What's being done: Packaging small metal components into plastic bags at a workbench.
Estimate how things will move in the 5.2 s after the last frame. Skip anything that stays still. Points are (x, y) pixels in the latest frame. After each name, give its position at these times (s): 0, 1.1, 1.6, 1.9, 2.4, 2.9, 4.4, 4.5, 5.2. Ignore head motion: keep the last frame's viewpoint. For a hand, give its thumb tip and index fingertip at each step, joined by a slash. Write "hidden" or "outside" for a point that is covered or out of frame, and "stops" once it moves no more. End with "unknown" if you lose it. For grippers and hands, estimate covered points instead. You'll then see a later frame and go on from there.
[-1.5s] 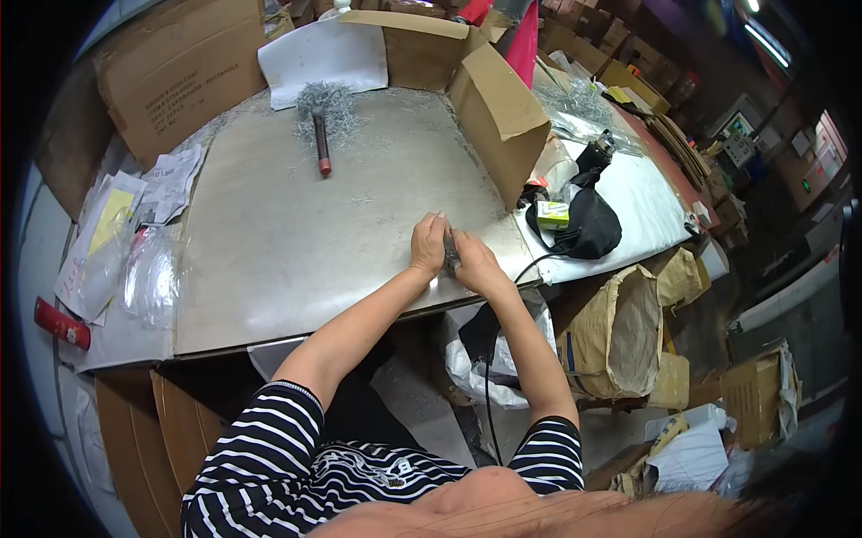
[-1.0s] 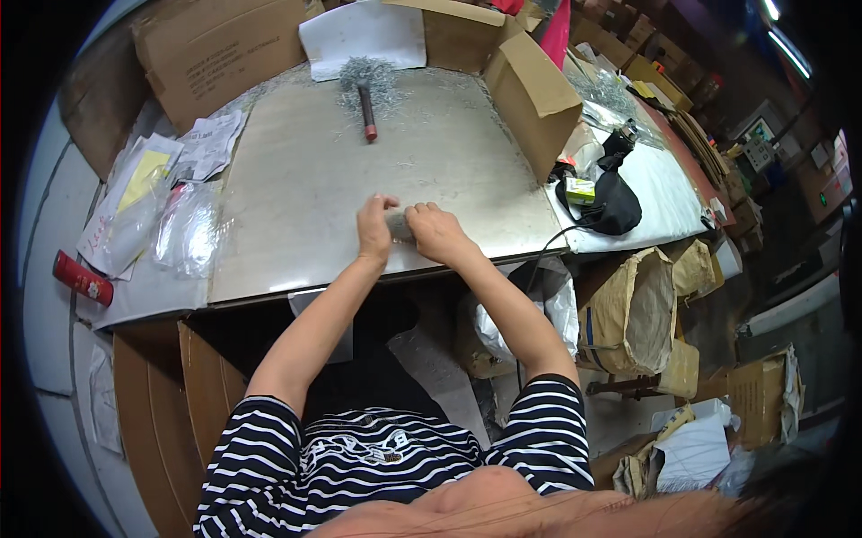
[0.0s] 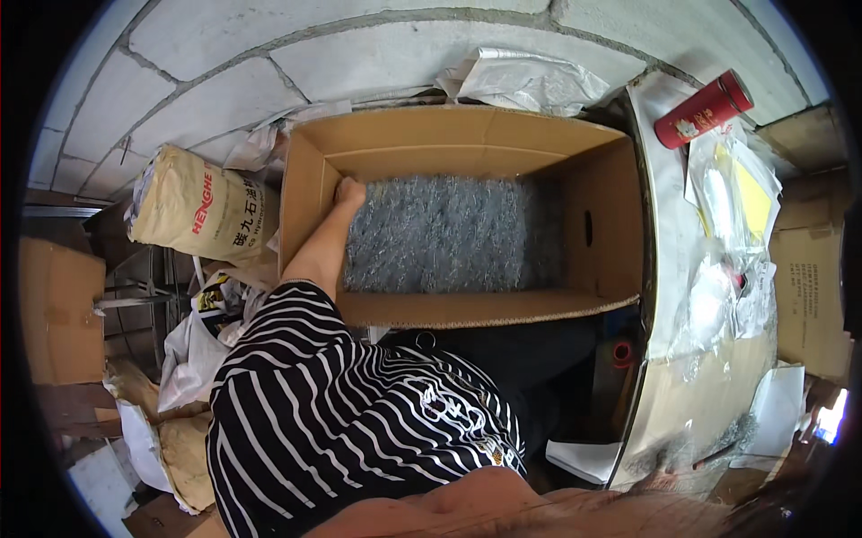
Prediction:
stack of filled plastic bags: (673, 455) (357, 226) (354, 218) (355, 229) (355, 229) hidden hidden hidden hidden
hand rake with red-tipped handle: (718, 453) (718, 453) (718, 453) (718, 453) (718, 453) hidden (722, 442) (723, 439) (629, 523)
pile of small metal pins: (739, 433) (739, 433) (739, 433) (739, 433) (739, 433) (739, 433) (734, 425) (738, 416) (683, 472)
left hand: (362, 174)/(355, 183) (383, 217)/(368, 202) (411, 231)/(412, 207) (394, 231)/(402, 223) (366, 213)/(349, 195) (355, 217)/(350, 200) (499, 287)/(508, 288) (505, 296)/(514, 298) (677, 427)/(705, 421)
right hand: (665, 453)/(671, 454) (351, 215)/(362, 209) (363, 213)/(367, 209) (419, 183)/(418, 181) (525, 242)/(521, 221) (489, 271)/(493, 255) (709, 448)/(716, 451) (709, 450)/(715, 449) (609, 522)/(614, 515)

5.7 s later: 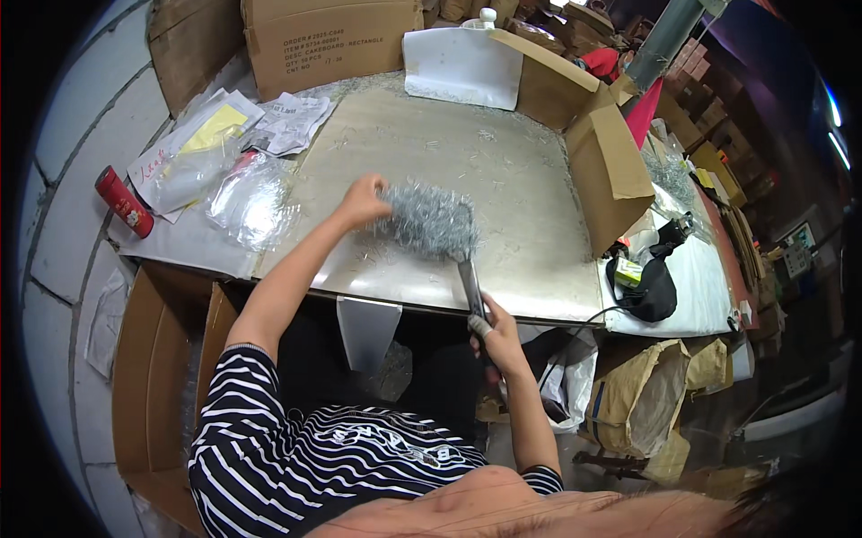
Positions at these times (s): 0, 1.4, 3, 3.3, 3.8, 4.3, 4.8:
hand rake with red-tipped handle: (470, 285) (476, 146) (575, 185) (560, 157) (470, 101) (459, 99) (456, 108)
pile of small metal pins: (426, 219) (457, 89) (572, 133) (549, 105) (416, 188) stops
left hand: (390, 209)/(384, 191) (348, 237)/(342, 215) unknown
right hand: (473, 320)/(479, 293) (475, 145)/(469, 151) (571, 177)/(564, 184) (558, 151)/(552, 156) (468, 103)/(466, 105) (453, 103)/(452, 107) (451, 110)/(450, 116)

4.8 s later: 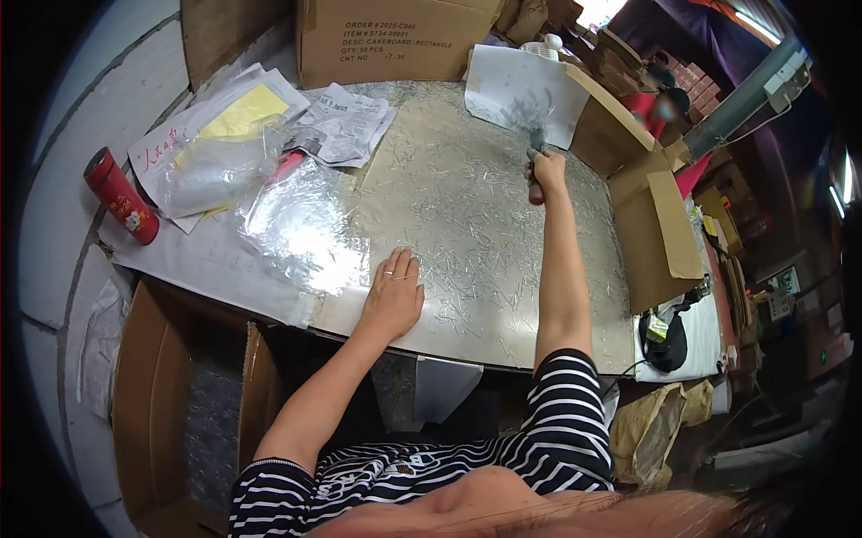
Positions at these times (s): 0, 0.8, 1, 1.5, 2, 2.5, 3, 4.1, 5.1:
hand rake with red-tipped handle: (536, 148) (494, 147) (504, 105) (464, 82) (435, 115) (439, 142) (415, 155) stops
left hand: (418, 287)/(413, 259) (423, 290)/(417, 263) (422, 289)/(417, 262) (424, 297)/(420, 270) (424, 298)/(420, 269) (421, 292)/(418, 267) (415, 280)/(415, 256) (390, 285)/(398, 260) (432, 310)/(447, 294)
right hand: (531, 149)/(528, 156) (492, 170)/(495, 177) (494, 128)/(493, 129) (465, 107)/(470, 103) (443, 137)/(450, 135) (437, 167)/(442, 163) (507, 314)/(507, 299) (590, 268)/(594, 253) (485, 304)/(508, 282)

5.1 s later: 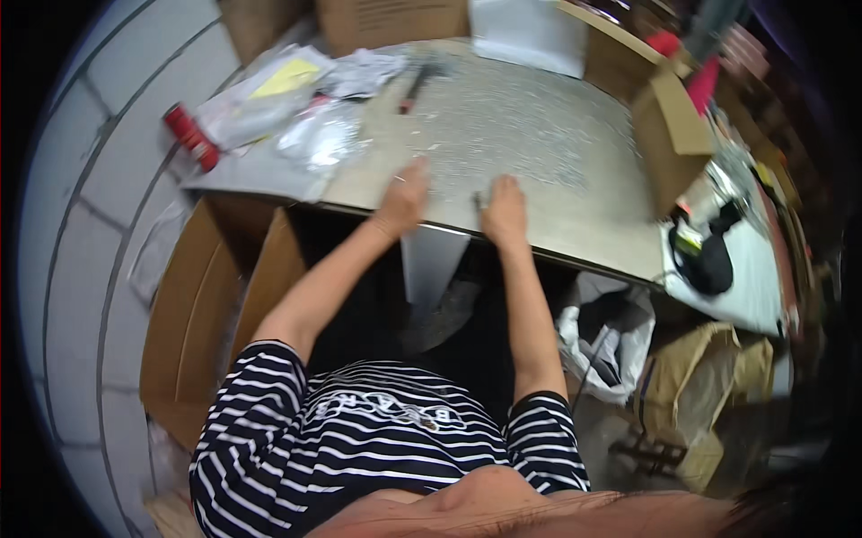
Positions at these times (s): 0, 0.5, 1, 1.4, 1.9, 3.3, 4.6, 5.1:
small clear plastic bag: hidden (325, 162) (345, 170) (399, 248) (403, 298) (399, 337) (417, 297) (408, 312)
left hand: (420, 193)/(432, 177) (348, 197)/(340, 175) (372, 221)/(372, 205) (412, 251)/(416, 251) (414, 291)/(417, 291) (411, 328)/(416, 328) (417, 292)/(415, 279) (392, 278)/(418, 306)
right hand: (481, 195)/(504, 177) (457, 192)/(476, 171) (465, 200)/(466, 177) (414, 257)/(424, 255) (419, 297)/(419, 283) (420, 342)/(422, 337) (480, 186)/(488, 169) (455, 251)/(449, 231)

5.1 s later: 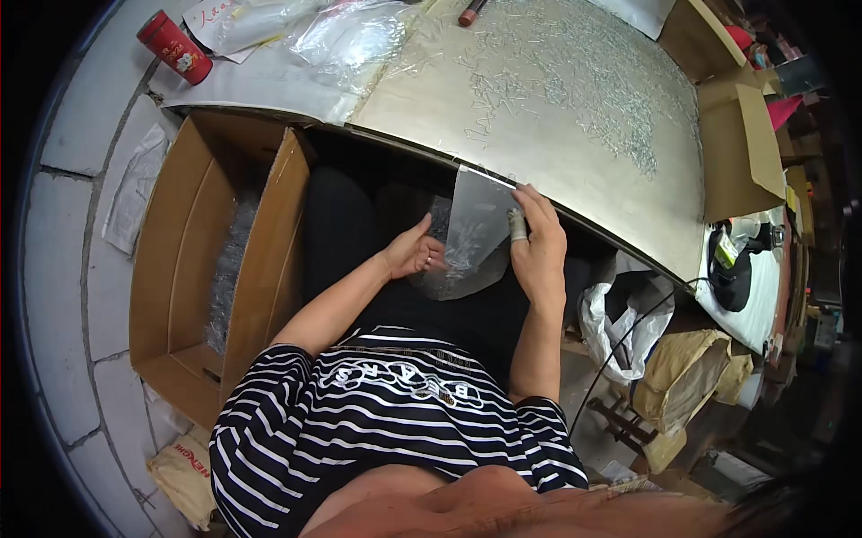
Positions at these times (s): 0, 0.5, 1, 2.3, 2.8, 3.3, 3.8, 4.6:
small clear plastic bag: (446, 265) (460, 270) (457, 271) (611, 210) (699, 234) stops
small clear plastic bag: hidden hidden hidden hidden hidden (377, 54) (393, 80) (434, 125)
left hand: (425, 215)/(451, 252) (463, 276)/(470, 262) (444, 281)/(455, 266) (482, 288)/(493, 291) (443, 257)/(450, 263) (410, 91)/(395, 59) (417, 112)/(415, 92) (442, 111)/(435, 125)
right hand: (522, 216)/(520, 191) (484, 140)/(486, 113) (509, 245)/(498, 217) (626, 215)/(627, 211) (706, 236)/(703, 237) (524, 147)/(511, 120) (553, 142)/(548, 113) (521, 162)/(541, 128)

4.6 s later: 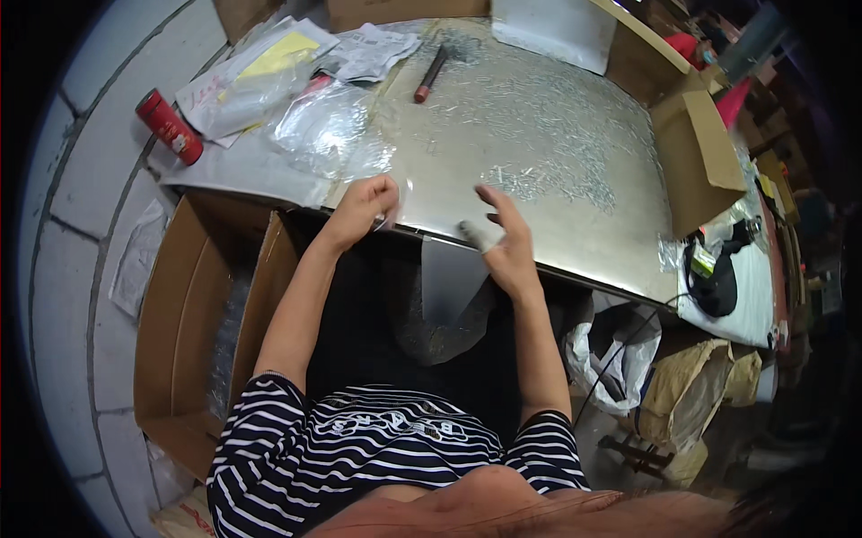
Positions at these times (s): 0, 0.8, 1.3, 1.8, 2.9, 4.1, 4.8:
small clear plastic bag: (392, 204) (431, 323) (415, 337) (407, 356) (420, 326) (441, 340) (652, 250)
left hand: (397, 191)/(393, 205) (421, 298)/(421, 300) (412, 314)/(413, 312) (396, 343)/(392, 338) (428, 309)/(428, 294) (441, 342)/(448, 330) (417, 315)/(426, 316)
right hand: (470, 226)/(484, 191) (432, 316)/(436, 287) (428, 332)/(432, 318) (426, 356)/(426, 349) (512, 205)/(506, 185) (453, 332)/(448, 311) (661, 265)/(660, 258)

